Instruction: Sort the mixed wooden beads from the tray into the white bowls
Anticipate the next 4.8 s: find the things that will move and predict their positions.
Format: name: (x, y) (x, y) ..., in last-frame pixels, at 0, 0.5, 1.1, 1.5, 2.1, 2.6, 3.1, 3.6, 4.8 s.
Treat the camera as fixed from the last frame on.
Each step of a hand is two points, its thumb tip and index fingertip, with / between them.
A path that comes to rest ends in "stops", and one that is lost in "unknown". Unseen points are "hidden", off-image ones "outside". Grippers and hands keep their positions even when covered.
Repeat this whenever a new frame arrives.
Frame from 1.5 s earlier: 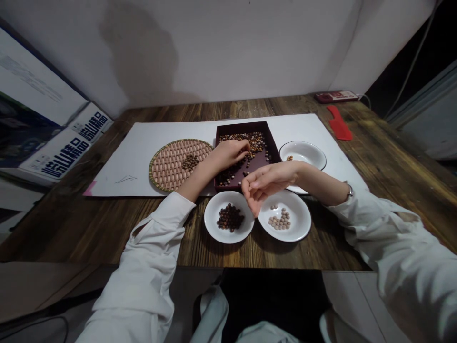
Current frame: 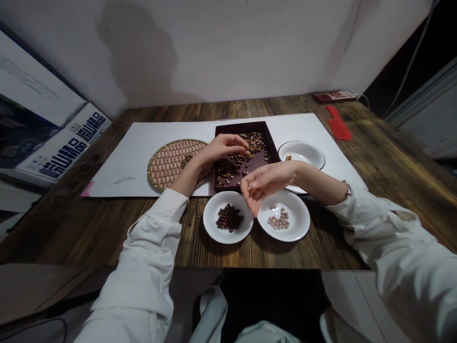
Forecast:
dark brown wooden bead: (248, 151) (247, 149) (247, 148) (248, 151) (253, 162) (253, 165) (253, 170) (251, 175) (249, 179)
right hand: (250, 189)/(248, 199) (238, 163)/(235, 168) (248, 150)/(244, 146) (249, 153)/(244, 146) (248, 161)/(238, 151) (242, 162)/(236, 156) (240, 167)/(231, 166) (241, 172)/(231, 181) (245, 176)/(232, 186)

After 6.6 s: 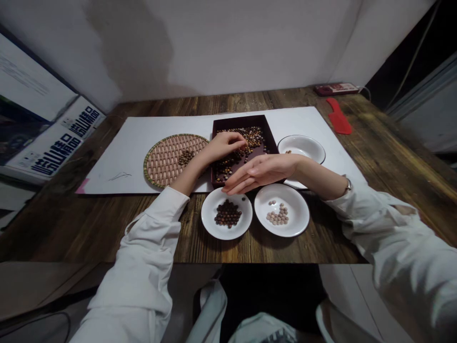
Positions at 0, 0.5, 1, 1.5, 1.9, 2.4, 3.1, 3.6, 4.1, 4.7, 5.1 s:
left hand: (247, 143)/(247, 146) (246, 144)/(247, 146) (246, 144)/(247, 147) (246, 144)/(247, 147) (243, 151)/(244, 153) (241, 152)/(241, 154) (234, 152)/(240, 152) (231, 152)/(238, 150) (230, 152)/(236, 150) (234, 152)/(238, 151) (235, 153)/(238, 154)
right hand: (251, 178)/(230, 186) (249, 176)/(229, 184) (248, 175)/(228, 183) (248, 174)/(228, 182) (248, 173)/(228, 181) (247, 171)/(228, 179) (232, 162)/(225, 174) (228, 155)/(223, 166) (230, 157)/(225, 166) (231, 160)/(226, 166) (234, 160)/(227, 167)

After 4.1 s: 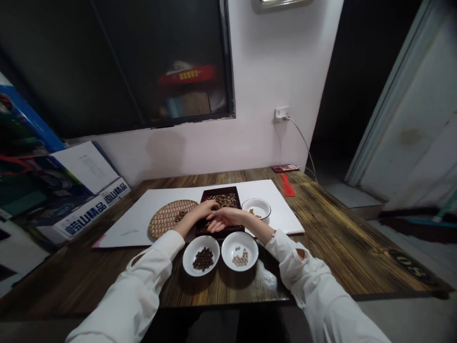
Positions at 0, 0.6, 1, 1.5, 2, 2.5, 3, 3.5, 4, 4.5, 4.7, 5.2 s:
right hand: (210, 214)/(207, 221) (211, 216)/(208, 221) (212, 216)/(209, 222) (211, 216)/(208, 222) (212, 216)/(208, 222) (212, 216)/(207, 222) (211, 217)/(207, 222) (211, 217)/(208, 220) (212, 222)/(211, 226) (217, 216)/(212, 217) (221, 209)/(217, 209) (226, 204)/(220, 206)

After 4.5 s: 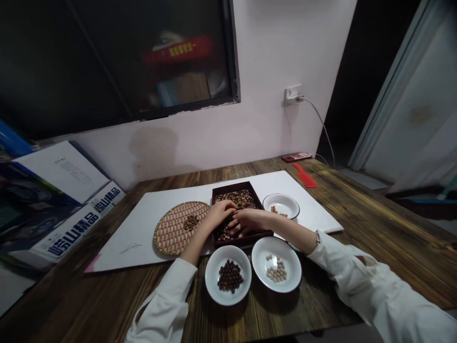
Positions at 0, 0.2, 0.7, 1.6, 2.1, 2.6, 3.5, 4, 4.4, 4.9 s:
dark brown wooden bead: (235, 208) (235, 205) (236, 203) (237, 208) (248, 212) (245, 214) (244, 216) (244, 218) (244, 222) (241, 228)
right hand: (234, 219)/(229, 220) (237, 210)/(233, 210) (241, 203)/(234, 206) (242, 203)/(234, 204) (242, 205)/(232, 204) (241, 206)/(231, 204) (238, 209)/(228, 208) (235, 215)/(224, 215) (234, 219)/(224, 223) (234, 224)/(227, 237)

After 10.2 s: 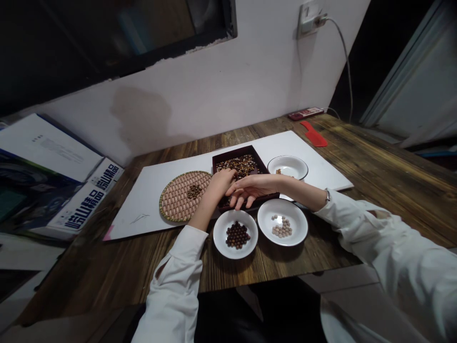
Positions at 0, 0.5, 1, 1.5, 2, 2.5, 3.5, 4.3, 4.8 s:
left hand: (234, 178)/(237, 177) (234, 180)/(236, 180) (232, 176)/(237, 177) (228, 175)/(237, 163) (229, 176)/(238, 164) (236, 175)/(239, 173) (237, 176)/(239, 176) stops
right hand: (234, 189)/(227, 197) (234, 189)/(228, 197) (234, 189)/(227, 197) (234, 189)/(227, 197) (233, 189)/(227, 197) (234, 189)/(227, 197) (234, 184)/(232, 189) stops

